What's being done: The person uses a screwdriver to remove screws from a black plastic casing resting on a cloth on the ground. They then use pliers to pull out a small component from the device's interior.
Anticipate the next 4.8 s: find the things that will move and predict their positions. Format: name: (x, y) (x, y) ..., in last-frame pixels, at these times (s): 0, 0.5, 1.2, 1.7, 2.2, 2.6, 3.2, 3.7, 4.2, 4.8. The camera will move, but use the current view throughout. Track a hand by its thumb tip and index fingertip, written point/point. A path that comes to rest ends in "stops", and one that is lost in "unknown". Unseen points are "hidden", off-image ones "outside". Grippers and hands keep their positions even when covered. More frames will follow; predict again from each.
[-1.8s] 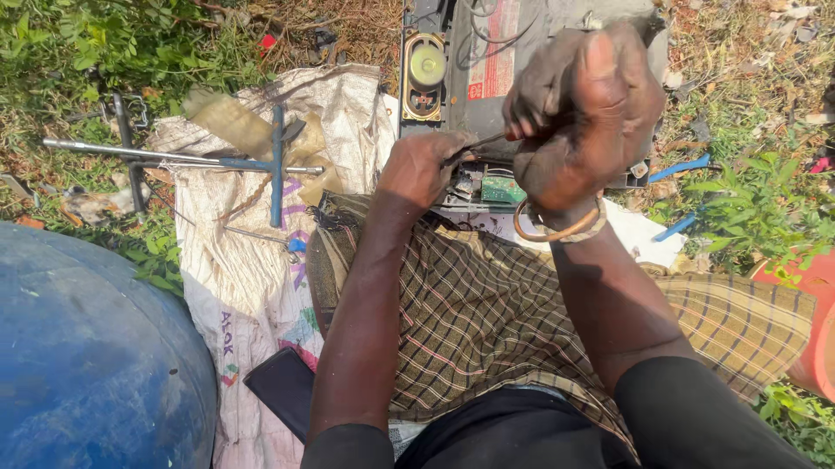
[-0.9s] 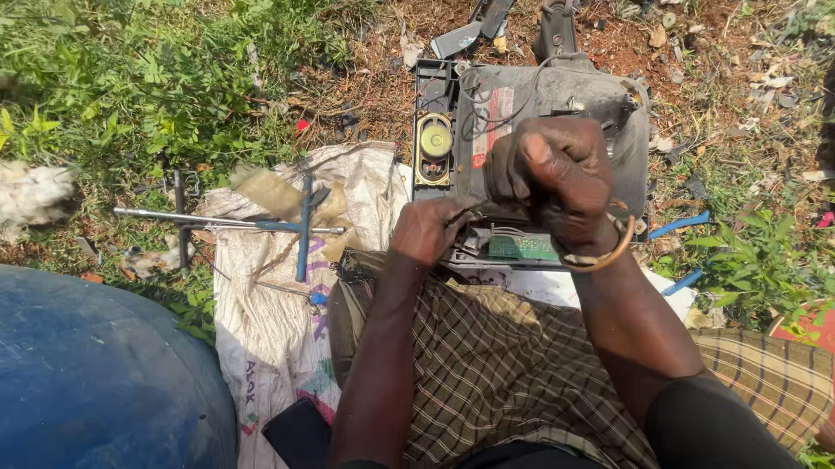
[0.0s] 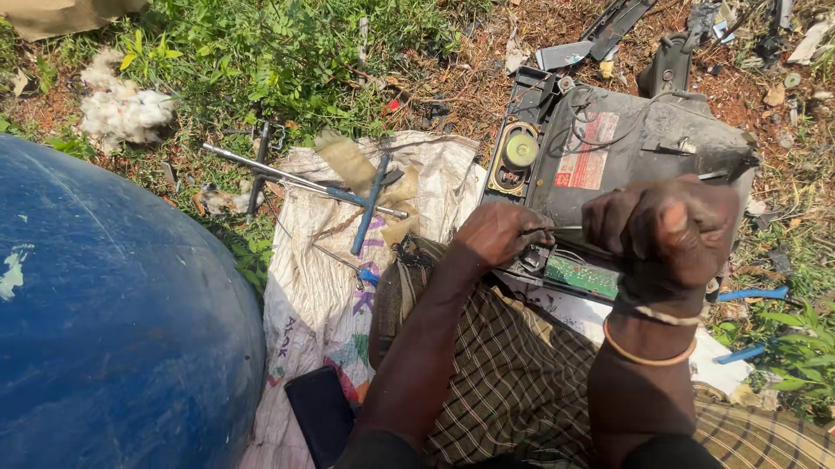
red-handled screwdriver: (582, 228) (572, 225) (571, 228) (614, 204) (577, 228) (587, 230) (607, 219) (561, 239) (591, 200) (570, 230)
left hand: (544, 235)/(549, 226) (529, 232)/(531, 221) (521, 225)/(540, 219) (559, 226)/(568, 210) (557, 229)/(563, 225) (556, 229)/(560, 217) (557, 231)/(556, 216) (556, 235)/(557, 224) (542, 229)/(547, 216) (541, 228)/(541, 217)
right hand: (683, 200)/(655, 241) (660, 220)/(629, 259) (656, 211)/(638, 238) (724, 154)/(659, 195) (702, 227)/(664, 231) (736, 199)/(676, 217) (734, 181)/(657, 192) (672, 221)/(619, 246) (707, 159)/(632, 189) (689, 215)/(650, 242)

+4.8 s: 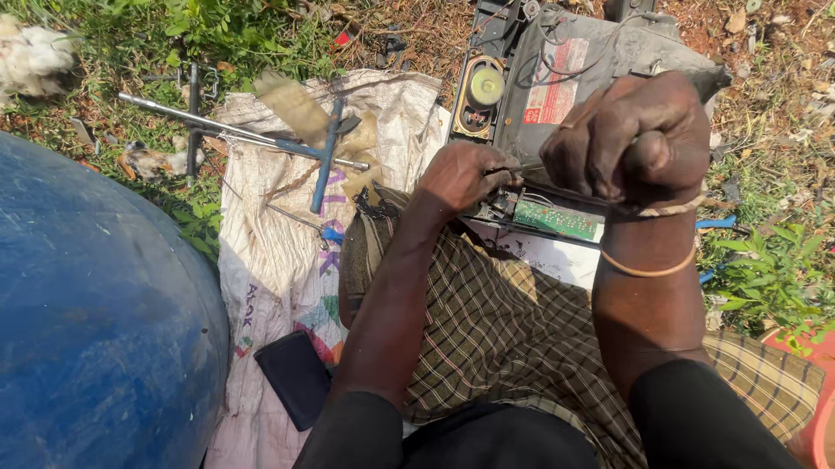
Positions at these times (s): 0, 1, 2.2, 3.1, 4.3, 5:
red-handled screwdriver: (543, 165) (615, 152) (632, 157) (632, 143) (619, 156) (612, 144)
left hand: (509, 172)/(509, 161) (537, 178)/(537, 158) (529, 170)/(534, 155) (518, 160)/(520, 149) (522, 167)/(522, 154) (526, 163)/(539, 146)
right hand: (670, 138)/(625, 173) (695, 160)/(647, 132) (660, 165)/(656, 134) (677, 159)/(649, 132) (629, 167)/(655, 142) (639, 157)/(615, 114)

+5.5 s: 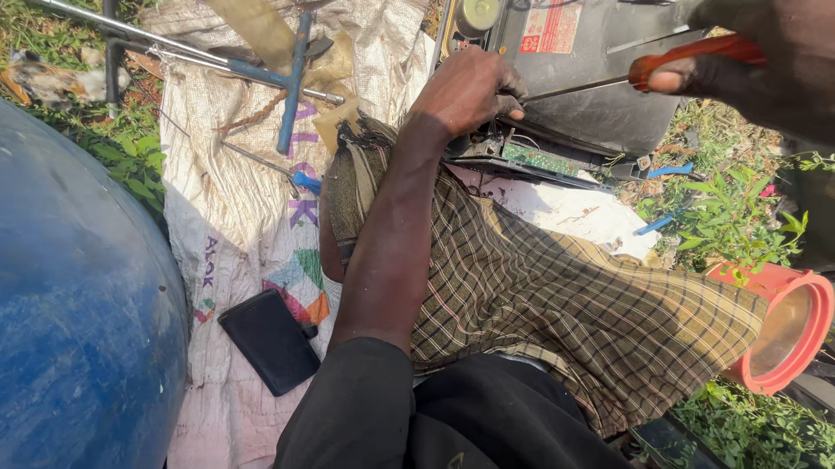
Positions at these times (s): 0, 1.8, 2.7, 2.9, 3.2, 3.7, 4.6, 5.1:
red-handled screwdriver: (634, 77) (599, 58) (735, 193) (708, 233) (685, 225) (696, 240) (725, 170) (698, 163)
left hand: (521, 110)/(526, 87) (507, 105)/(507, 88) (447, 102)/(445, 86) (436, 83)/(433, 71) (439, 37)/(437, 36) (484, 56)/(440, 94) (638, 155)/(642, 148) (636, 154)/(640, 145)
right hand: (650, 94)/(651, 48) (568, 69)/(597, 42) (695, 187)/(696, 178) (681, 223)/(681, 217) (654, 219)/(654, 213) (716, 231)/(688, 218) (749, 157)/(735, 151) (719, 154)/(702, 158)

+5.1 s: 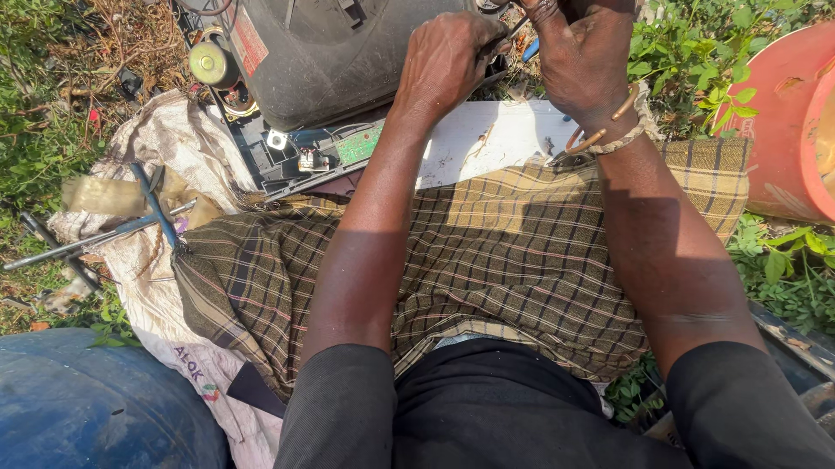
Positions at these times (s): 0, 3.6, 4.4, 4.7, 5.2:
red-handled screwdriver: (522, 22) hidden (506, 8) (507, 14) (506, 23)

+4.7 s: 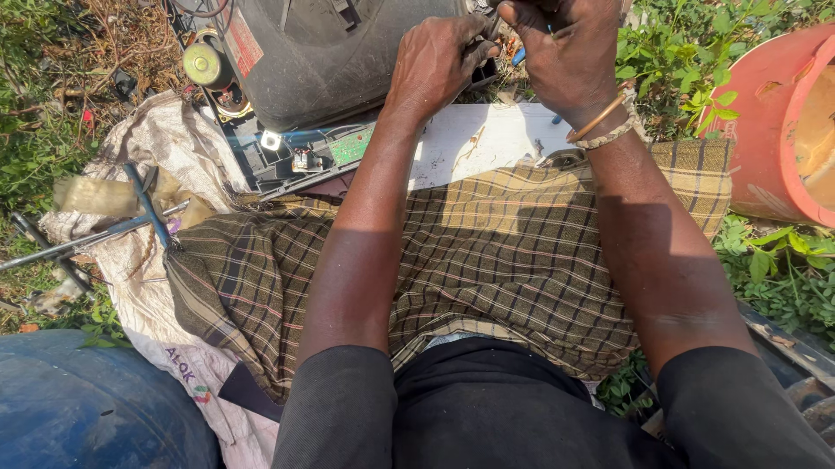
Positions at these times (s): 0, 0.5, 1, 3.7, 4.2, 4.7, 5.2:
red-handled screwdriver: (497, 18) (494, 27) hidden hidden hidden hidden (542, 4)
left hand: (493, 49)/(485, 29) (492, 52)/(485, 32) (472, 63)/(457, 63) (472, 63)/(464, 54) (482, 73)/(478, 54) (435, 129)/(450, 143) (458, 120)/(479, 135)

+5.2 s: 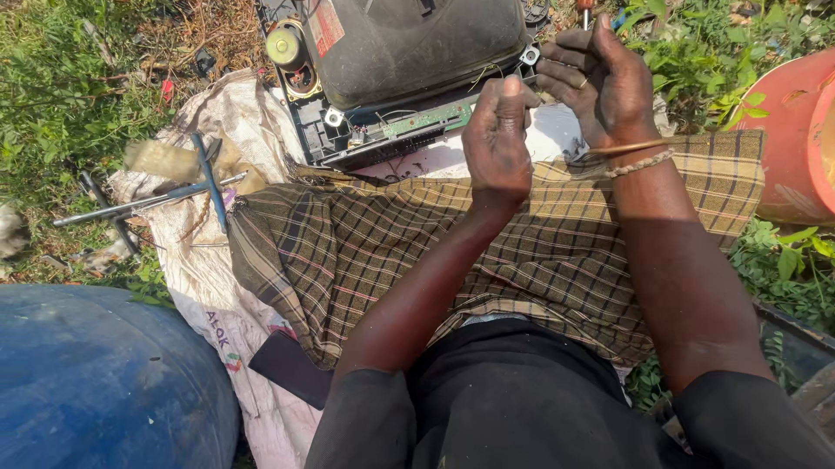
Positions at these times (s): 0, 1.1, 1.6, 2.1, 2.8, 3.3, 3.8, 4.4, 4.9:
red-handled screwdriver: (586, 16) (569, 26) (569, 26) (569, 26) (569, 26) (537, 38) (498, 52) (505, 58) (446, 104)
blue-handled pliers: (618, 23) (618, 23) (618, 23) (618, 23) (618, 23) (639, 60) (465, 81) (163, 234) (160, 221)
black CRT television casing with tube: (404, 46) (404, 46) (399, 26) (394, 6) (403, 26) (405, 31) (423, 44) (423, 44) (426, 74)
left hand: (515, 100)/(530, 119) (450, 104)/(422, 85) unknown
right hand: (608, 32)/(575, 45) outside unknown

